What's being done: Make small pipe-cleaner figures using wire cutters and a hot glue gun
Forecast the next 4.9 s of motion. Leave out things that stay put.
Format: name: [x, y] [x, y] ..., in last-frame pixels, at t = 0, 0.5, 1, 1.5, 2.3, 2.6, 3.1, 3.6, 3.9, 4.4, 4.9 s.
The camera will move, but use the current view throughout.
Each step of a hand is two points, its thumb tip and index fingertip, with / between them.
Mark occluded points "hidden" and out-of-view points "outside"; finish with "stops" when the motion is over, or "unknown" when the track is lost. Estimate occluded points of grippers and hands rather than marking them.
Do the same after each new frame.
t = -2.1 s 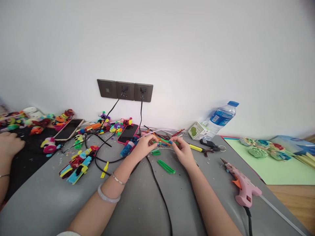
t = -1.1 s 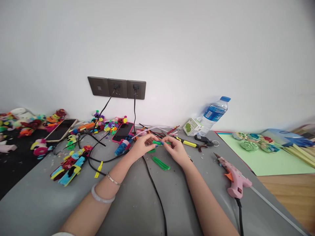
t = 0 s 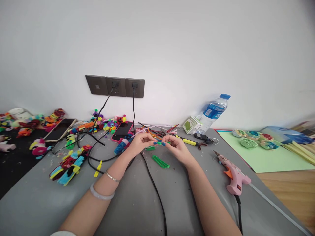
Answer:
small green pipe-cleaner piece: [159, 142] [159, 144] [159, 149] [159, 147] [158, 140] [158, 140] [160, 148] [160, 148] [161, 143] [160, 142] [158, 141]
left hand: [158, 143]/[155, 142] [157, 143]/[156, 143] [159, 147]/[159, 149] [159, 148]/[158, 146] [156, 142]/[156, 143] [158, 142]/[156, 144] [160, 152]/[157, 153] [159, 150]/[158, 152] [158, 146]/[159, 144] [157, 144]/[158, 146] [156, 143]/[160, 140]
right hand: [163, 142]/[162, 144] [162, 144]/[162, 145] [162, 149]/[161, 151] [162, 149]/[162, 151] [161, 144]/[161, 144] [163, 142]/[164, 143] [163, 144]/[163, 144] [163, 144]/[165, 145] [166, 140]/[168, 141] [165, 140]/[167, 141] [163, 141]/[166, 142]

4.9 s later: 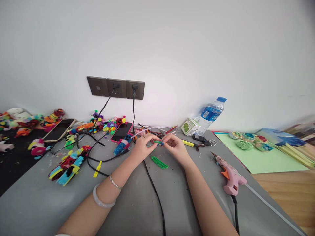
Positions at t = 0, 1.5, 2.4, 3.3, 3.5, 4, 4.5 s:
small green pipe-cleaner piece: [157, 142] [160, 143] [158, 142] [154, 139] [153, 138] [153, 137] [157, 142]
pink hot glue gun: [231, 174] [231, 174] [231, 174] [231, 174] [237, 173] [218, 148] [167, 133]
left hand: [156, 144]/[159, 141] [157, 145]/[158, 145] [154, 144]/[156, 144] [153, 142]/[154, 140] [151, 141]/[152, 140] [151, 142]/[151, 140] [156, 144]/[155, 143]
right hand: [162, 142]/[165, 144] [162, 141]/[163, 142] [176, 138]/[175, 136] [224, 178]/[232, 188] [232, 182]/[232, 188] [203, 154]/[204, 160] [158, 141]/[160, 140]

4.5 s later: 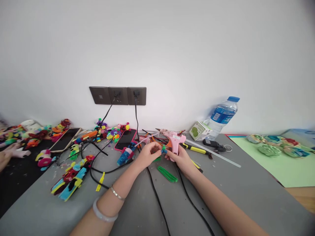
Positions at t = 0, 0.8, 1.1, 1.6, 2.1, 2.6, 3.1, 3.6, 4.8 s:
pink hot glue gun: [174, 140] [178, 139] [179, 139] [180, 137] [187, 140] [185, 144] [185, 145] [185, 144] hidden
left hand: [162, 152]/[161, 151] [163, 152]/[163, 152] [161, 151]/[163, 151] [158, 148]/[161, 147] [154, 148]/[156, 147] [155, 151]/[158, 150] stops
right hand: [164, 149]/[167, 147] [166, 150]/[169, 147] [167, 150]/[169, 148] [169, 147]/[172, 146] [189, 142]/[184, 150] [187, 148]/[197, 165] [185, 148]/[192, 161] [186, 149]/[191, 159] unknown

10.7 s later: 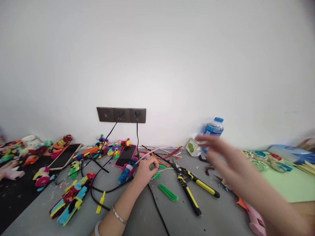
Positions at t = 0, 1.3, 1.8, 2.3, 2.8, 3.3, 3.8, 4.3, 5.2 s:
small green pipe-cleaner piece: [153, 167] [154, 161] [152, 156] [154, 157] stops
yellow and black wire cutters: [186, 178] [189, 156] [179, 160] [174, 163] stops
left hand: [155, 168]/[157, 169] [153, 163]/[151, 162] [151, 159]/[147, 159] [152, 159]/[147, 159] [154, 160]/[148, 160] [156, 159]/[149, 160] [157, 159]/[149, 160] [156, 158]/[155, 156] [156, 158]/[155, 157]

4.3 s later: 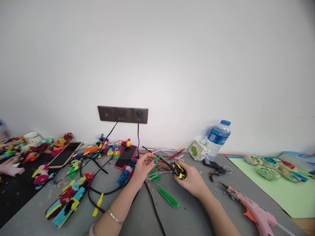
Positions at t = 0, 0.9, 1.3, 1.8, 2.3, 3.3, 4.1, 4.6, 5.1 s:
left hand: [157, 160]/[156, 159] [157, 161]/[156, 160] [156, 160]/[161, 164] [155, 159]/[157, 167] [154, 160]/[157, 158] [155, 160]/[160, 169] [153, 159]/[158, 160] [152, 158]/[157, 164] [151, 158]/[155, 164]

